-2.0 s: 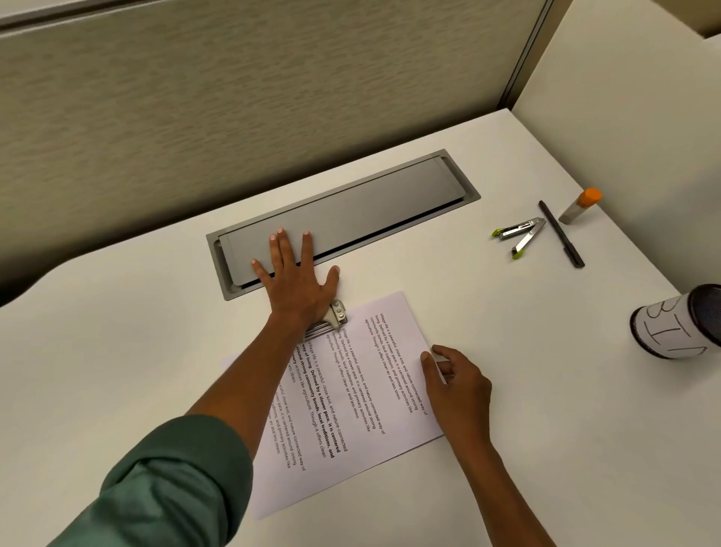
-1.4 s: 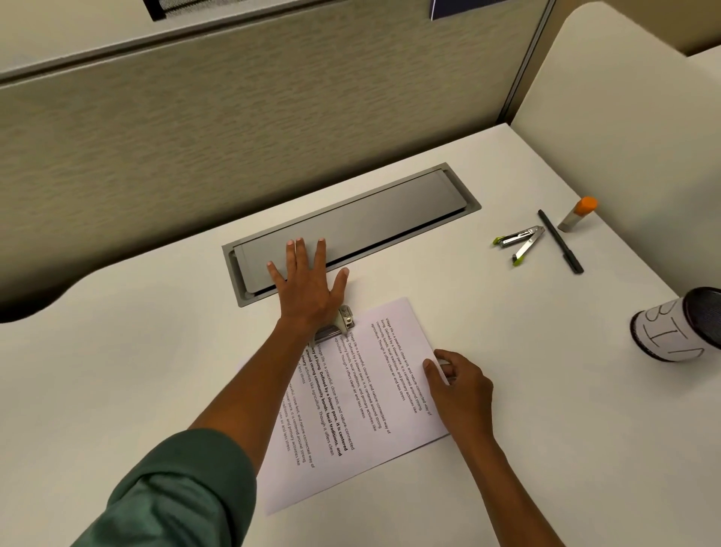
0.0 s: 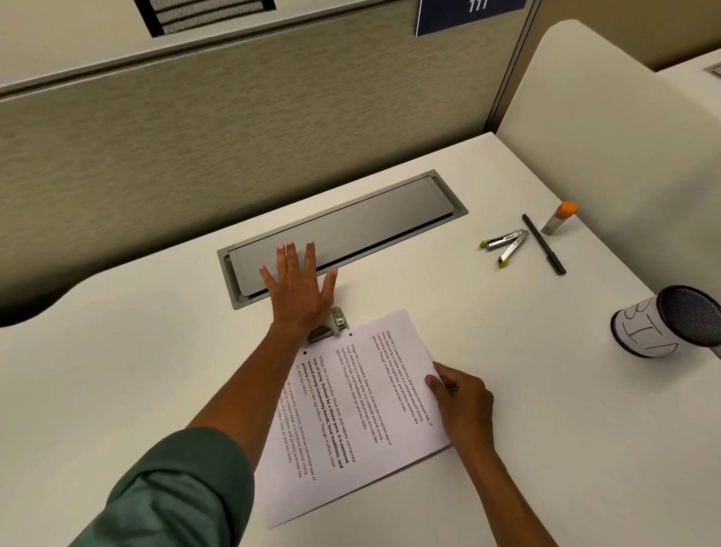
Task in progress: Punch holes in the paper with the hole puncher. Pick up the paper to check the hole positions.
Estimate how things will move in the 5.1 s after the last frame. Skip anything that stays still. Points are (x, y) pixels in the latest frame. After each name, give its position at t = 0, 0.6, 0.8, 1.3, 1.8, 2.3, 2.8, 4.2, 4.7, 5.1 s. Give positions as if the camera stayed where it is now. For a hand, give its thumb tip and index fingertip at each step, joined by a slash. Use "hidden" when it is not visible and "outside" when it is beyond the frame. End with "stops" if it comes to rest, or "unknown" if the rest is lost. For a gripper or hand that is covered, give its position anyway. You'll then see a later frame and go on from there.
stack of printed paper sheets: (344, 412) (352, 436) (354, 450) (356, 491) (338, 531) outside outside outside outside outside
left hand: (333, 271)/(309, 242) (286, 311)/(254, 284) (275, 341)/(246, 316) (285, 417)/(274, 396) (261, 493)/(251, 468) (217, 531)/(206, 502) (209, 524)/(198, 496) outside outside outside
right hand: (432, 377)/(435, 363) (443, 397)/(438, 386) (446, 409)/(440, 400) (449, 443)/(444, 430) (425, 467)/(427, 448) (359, 453)/(359, 432) (314, 446)/(312, 429) (331, 532)/(338, 513) (288, 512)/(298, 490) (277, 518)/(287, 491)

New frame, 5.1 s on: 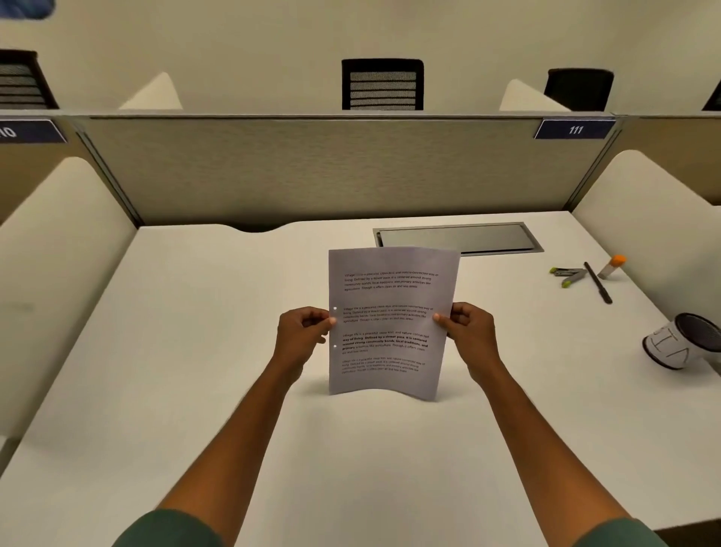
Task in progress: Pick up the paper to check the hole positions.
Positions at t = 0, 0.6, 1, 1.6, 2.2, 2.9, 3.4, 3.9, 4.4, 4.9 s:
stack of printed paper sheets: (388, 321) (386, 338) (387, 325) (393, 334) (388, 328) (390, 312) (391, 320) stops
left hand: (332, 322)/(332, 320) (326, 349)/(323, 346) (330, 341)/(331, 338) (335, 347)/(334, 339) (336, 342)/(336, 333) (338, 337)/(339, 328) (339, 338)/(340, 331) (343, 344)/(345, 336) (339, 339)/(347, 334) (339, 345)/(350, 339)
right hand: (435, 317)/(439, 311) (434, 336)/(436, 328) (442, 330)/(441, 316) (448, 333)/(446, 323) (445, 331)/(442, 323) (440, 325)/(438, 315) (442, 330)/(439, 321) (440, 335)/(439, 328) (439, 335)/(445, 320) (442, 340)/(441, 329)

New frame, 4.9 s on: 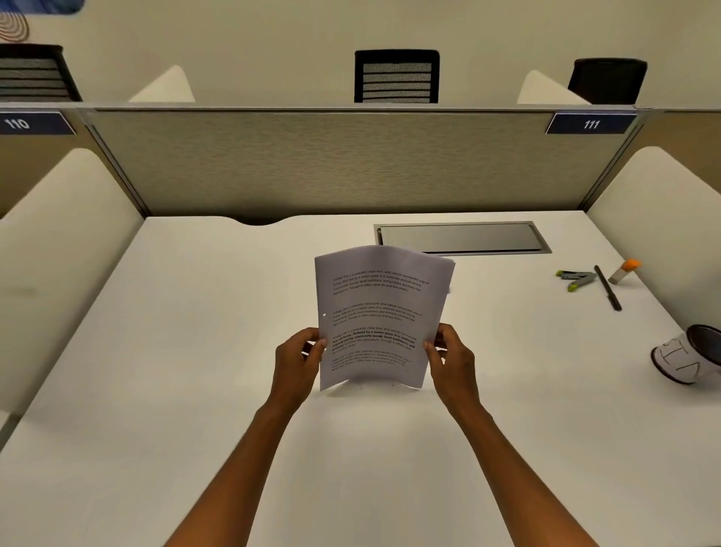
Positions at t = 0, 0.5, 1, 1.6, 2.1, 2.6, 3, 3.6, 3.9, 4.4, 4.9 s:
stack of printed paper sheets: (377, 317) (378, 329) (380, 326) (380, 296) (372, 320) (386, 337) (389, 340) (345, 331) (289, 324) (207, 312) (172, 296)
left hand: (321, 342)/(331, 336) (316, 350)/(325, 346) (314, 350)/(326, 345) (316, 318)/(322, 309) (318, 328)/(317, 324) (334, 348)/(332, 347) (339, 351)/(334, 351) (296, 340)/(293, 341) (237, 334)/(236, 335) (155, 319)/(155, 320) (126, 301)/(125, 302)
right hand: (427, 342)/(425, 330) (431, 350)/(429, 346) (435, 348)/(431, 345) (439, 320)/(438, 310) (426, 319)/(426, 310) (436, 335)/(436, 327) (438, 338)/(438, 331) (395, 329)/(396, 323) (338, 324)/(340, 318) (253, 309)/(257, 305) (213, 292)/(216, 288)

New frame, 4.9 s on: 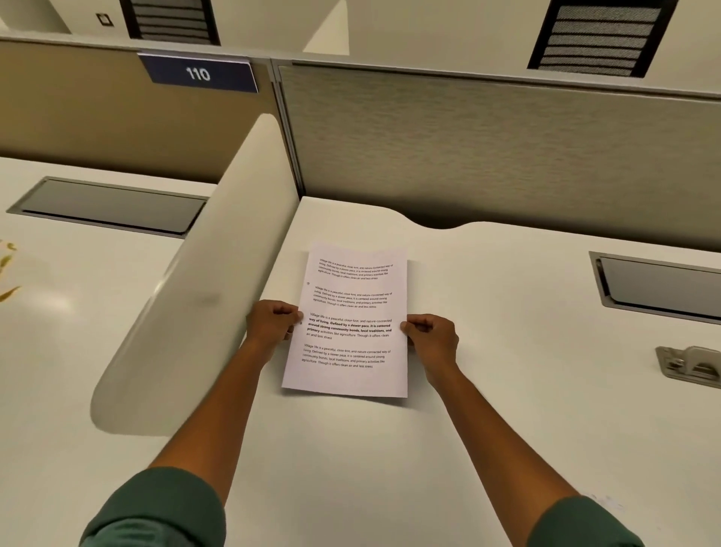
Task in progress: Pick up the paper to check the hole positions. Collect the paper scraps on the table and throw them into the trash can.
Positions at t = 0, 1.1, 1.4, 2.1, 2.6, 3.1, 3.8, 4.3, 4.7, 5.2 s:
stack of printed paper sheets: (351, 319) (335, 302) stops
tiny paper scraps: (605, 502) (605, 502) (605, 502) (605, 502) (605, 502) (605, 502) (627, 510) (613, 511) (625, 520) (628, 525)
left hand: (301, 317)/(299, 317) (280, 290)/(273, 295) (324, 290)/(298, 270) (466, 361)/(432, 302) (559, 422)/(519, 359) (614, 495)/(564, 441) outside/(627, 500) (603, 527)/(600, 478) (605, 535)/(617, 488) (600, 546)/(609, 500)
right hand: (403, 326)/(406, 321) (382, 311)/(388, 317) (392, 307)/(411, 287) (514, 366)/(553, 324) (669, 449)/(699, 412) outside/(718, 459) outside/(658, 512) (694, 543)/(671, 506) (690, 523)/(668, 492) (629, 530)/(623, 533)

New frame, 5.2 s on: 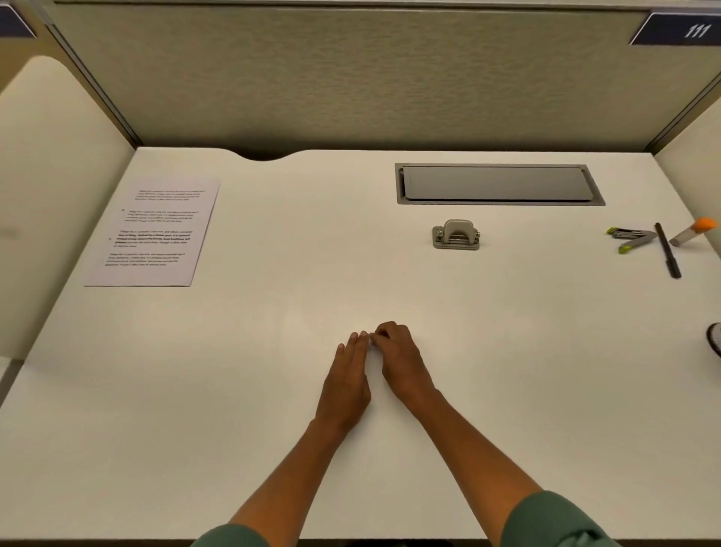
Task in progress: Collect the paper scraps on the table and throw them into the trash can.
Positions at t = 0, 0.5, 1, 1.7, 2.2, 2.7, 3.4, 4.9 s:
tiny paper scraps: (377, 349) (378, 352) (378, 354) (379, 356) (379, 357) (381, 352) (491, 318) outside
left hand: (352, 366)/(360, 334) (330, 360)/(338, 324) (362, 369)/(369, 341) (376, 358)/(375, 344) (376, 353)/(377, 355) (372, 348)/(375, 349) (465, 321)/(469, 322) outside
right hand: (368, 348)/(370, 354) (435, 341)/(425, 322) (388, 355)/(377, 345) (382, 359)/(381, 345) (384, 353)/(383, 352) (390, 347)/(384, 349) (499, 324)/(496, 323) outside

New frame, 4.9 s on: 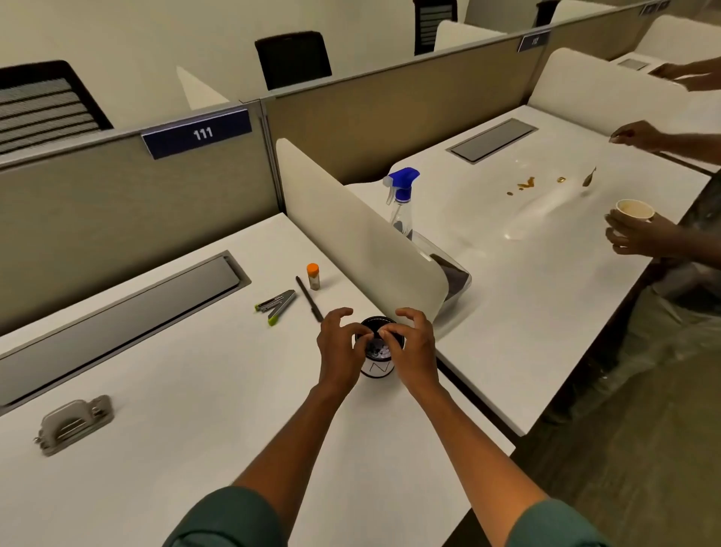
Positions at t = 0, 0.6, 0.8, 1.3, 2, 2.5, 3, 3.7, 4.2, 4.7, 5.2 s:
tiny paper scraps: (377, 335) (376, 338) (377, 333) hidden hidden hidden outside outside outside outside outside
left hand: (365, 335)/(369, 332) (366, 336)/(368, 332) (371, 330)/(372, 323) (375, 338)/(367, 330) (267, 383)/(247, 347) (68, 526)/(37, 492) outside outside outside outside outside
right hand: (383, 332)/(384, 327) (379, 335)/(381, 331) (381, 330)/(384, 325) (389, 330)/(390, 325) (272, 367)/(286, 333) (92, 502)/(113, 436) outside outside outside outside outside

